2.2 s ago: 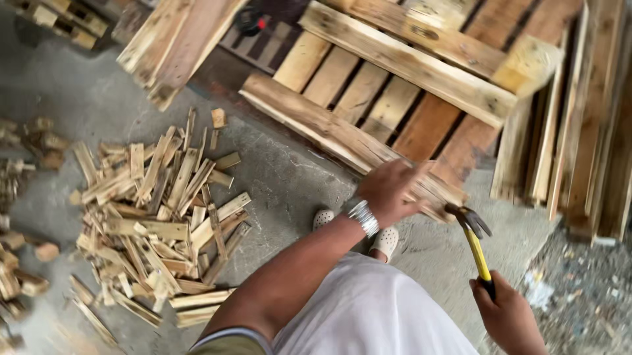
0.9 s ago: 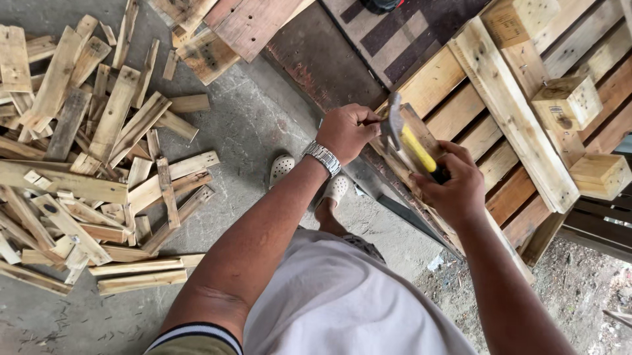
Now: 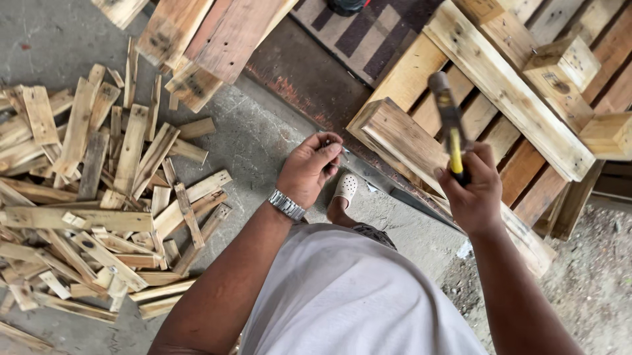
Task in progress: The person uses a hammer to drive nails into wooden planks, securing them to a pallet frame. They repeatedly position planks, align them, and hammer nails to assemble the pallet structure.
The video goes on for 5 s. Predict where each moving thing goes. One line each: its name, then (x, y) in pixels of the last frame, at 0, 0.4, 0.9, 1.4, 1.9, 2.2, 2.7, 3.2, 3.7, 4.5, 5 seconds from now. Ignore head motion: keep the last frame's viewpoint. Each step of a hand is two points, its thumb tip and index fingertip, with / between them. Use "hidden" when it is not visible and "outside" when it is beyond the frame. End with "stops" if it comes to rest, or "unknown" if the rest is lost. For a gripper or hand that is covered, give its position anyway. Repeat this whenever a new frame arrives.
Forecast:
claw hammer with yellow handle: (452, 136) (453, 183) (449, 185) (458, 201) (430, 195) (421, 196) (490, 246) (409, 197) (455, 153) outside outside
bunch of small dark nails: (329, 158) (412, 137) (399, 146) (399, 147) (393, 134) hidden hidden hidden hidden hidden hidden
left hand: (336, 146)/(339, 142) (418, 141)/(418, 132) (403, 149)/(406, 142) (401, 149)/(404, 144) (400, 131)/(398, 132) (392, 85)/(378, 86) (376, 92)/(371, 94) (376, 98)/(372, 101) stops
right hand: (437, 168)/(448, 171) (440, 218)/(443, 222) (447, 231)/(442, 234) (446, 236)/(443, 239) (423, 233)/(427, 241) (416, 230)/(420, 235) (429, 258)/(430, 249) (388, 232)/(386, 236) (442, 204)/(438, 215) (476, 304)/(453, 285) (459, 318)/(445, 311)

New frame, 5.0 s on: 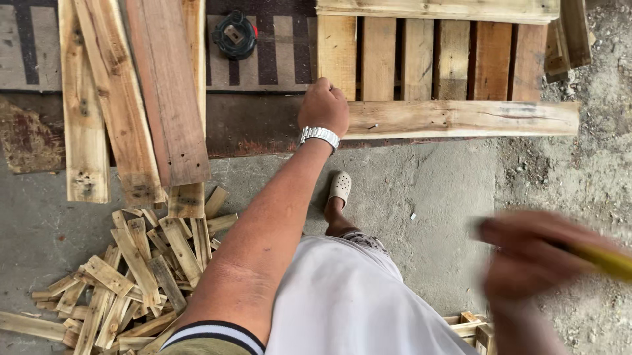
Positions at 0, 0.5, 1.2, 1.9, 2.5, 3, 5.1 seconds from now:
claw hammer with yellow handle: (602, 258) (402, 165) (492, 208) (394, 159) (396, 148) (379, 140) (371, 148)
bunch of small dark nails: hidden hidden hidden (283, 163) (338, 114) (340, 116) (277, 205)
left hand: (332, 89)/(332, 94) (332, 88)/(331, 91) (332, 88)/(330, 91) (279, 145)/(286, 140) (345, 111)/(348, 111) (345, 115)/(349, 111) (278, 202)/(280, 199)
right hand: (522, 226)/(508, 226) (415, 215)/(416, 224) (445, 206)/(437, 215) (391, 195)/(395, 201) (409, 194)/(408, 195) (402, 183)/(405, 187) (397, 182)/(402, 190)

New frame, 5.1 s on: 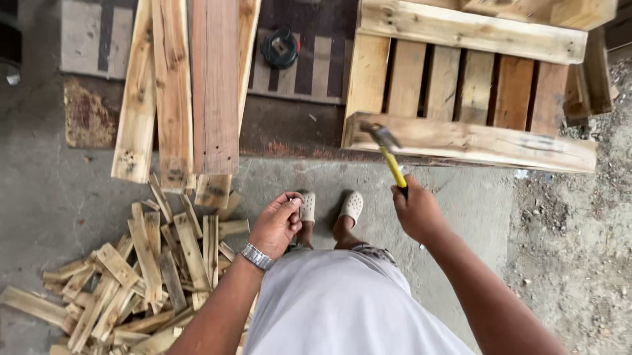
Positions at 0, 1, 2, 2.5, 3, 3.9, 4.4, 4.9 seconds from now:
claw hammer with yellow handle: (390, 160) (428, 180) (576, 215) (616, 216) (415, 167) (580, 212) (390, 174) (501, 231)
bunch of small dark nails: (294, 205) (369, 136) (293, 215) (289, 216) (286, 218) (271, 231) (376, 195) (500, 153)
left hand: (295, 203)/(298, 200) (379, 139)/(377, 132) (292, 201)/(300, 201) (300, 181)/(307, 184) (288, 204)/(292, 207) (269, 215)/(278, 217) (299, 193)/(305, 194) (502, 156)/(502, 153)
right hand: (412, 194)/(416, 203) (431, 224)/(432, 233) (496, 237)/(483, 243) (546, 209)/(515, 221) (422, 210)/(421, 218) (518, 231)/(496, 219) (400, 206)/(407, 208) (497, 263)/(490, 276)

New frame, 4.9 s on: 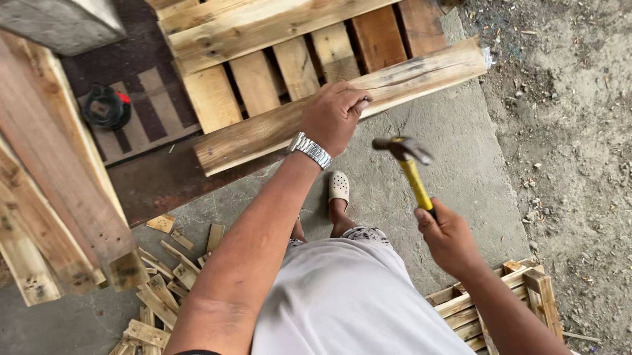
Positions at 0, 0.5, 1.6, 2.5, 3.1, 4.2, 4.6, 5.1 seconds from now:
claw hammer with yellow handle: (412, 176) (412, 129) (630, 133) (410, 110) (426, 121) (424, 104) (473, 89) (612, 160)
bunch of small dark nails: (362, 101) (363, 104) (291, 213) (310, 130) (328, 106) (332, 111) (281, 191) (273, 208)
left hand: (366, 103)/(366, 99) (367, 104)/(370, 100) (283, 208)/(287, 200) (324, 121)/(320, 117) (340, 100)/(335, 99) (340, 111)/(336, 105) (273, 181)/(281, 180) (268, 199)/(279, 196)
right hand: (417, 213)/(419, 226) (439, 165)/(443, 169) (525, 149)/(502, 156) (444, 147)/(443, 154) (436, 154)/(442, 166) (439, 157)/(438, 161) (467, 155)/(460, 164) (471, 161)/(461, 167)

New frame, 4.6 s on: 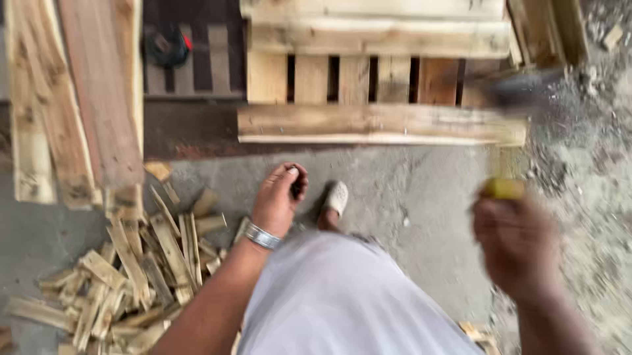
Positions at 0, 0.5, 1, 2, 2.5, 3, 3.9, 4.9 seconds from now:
claw hammer with yellow handle: (507, 158) (608, 264) (405, 153) (472, 156) (579, 254) (417, 164) (393, 180) outside
bunch of small dark nails: (297, 184) (285, 197) (283, 173) (384, 121) (291, 167) (275, 212) (301, 180) (477, 137)
left hand: (293, 172)/(300, 174) (284, 187)/(294, 188) (297, 168)/(303, 165) (390, 123)/(386, 122) (292, 161)/(300, 151) (277, 211)/(286, 199) (310, 185)/(316, 181) (484, 145)/(482, 137)
right hand: (480, 214)/(470, 219) (483, 220)/(471, 222) (422, 198)/(420, 204) (451, 204)/(448, 208) (526, 208)/(506, 213) (447, 202)/(443, 211) (398, 226)/(398, 238) (631, 235)/(601, 226)

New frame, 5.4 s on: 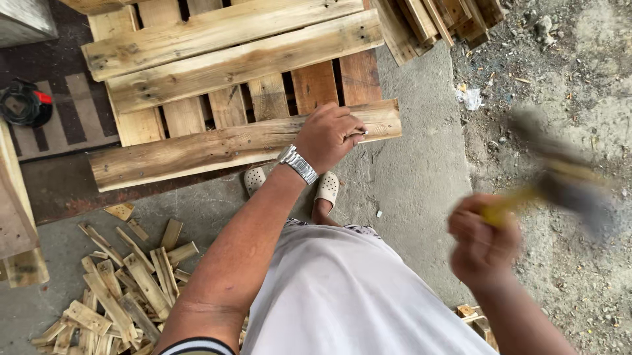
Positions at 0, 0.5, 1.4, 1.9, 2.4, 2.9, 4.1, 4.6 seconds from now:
claw hammer with yellow handle: (528, 194) (404, 169) (516, 157) (568, 270) (387, 165) (382, 151) (496, 156) (430, 156)
bunch of small dark nails: (357, 133) (280, 108) (265, 108) (257, 107) (253, 106) (255, 111) (368, 123) hidden
left hand: (359, 136)/(359, 127) (286, 110)/(287, 107) (261, 103)/(269, 109) (260, 106)/(266, 113) (257, 106)/(262, 108) (260, 107)/(264, 106) (370, 127)/(369, 121) (327, 110)/(317, 113)
right hand: (462, 209)/(457, 211) (419, 207)/(428, 212) (470, 211)/(453, 209) (452, 221)/(440, 219) (411, 195)/(415, 210) (399, 195)/(404, 204) (453, 193)/(448, 194) (438, 190)/(437, 192)

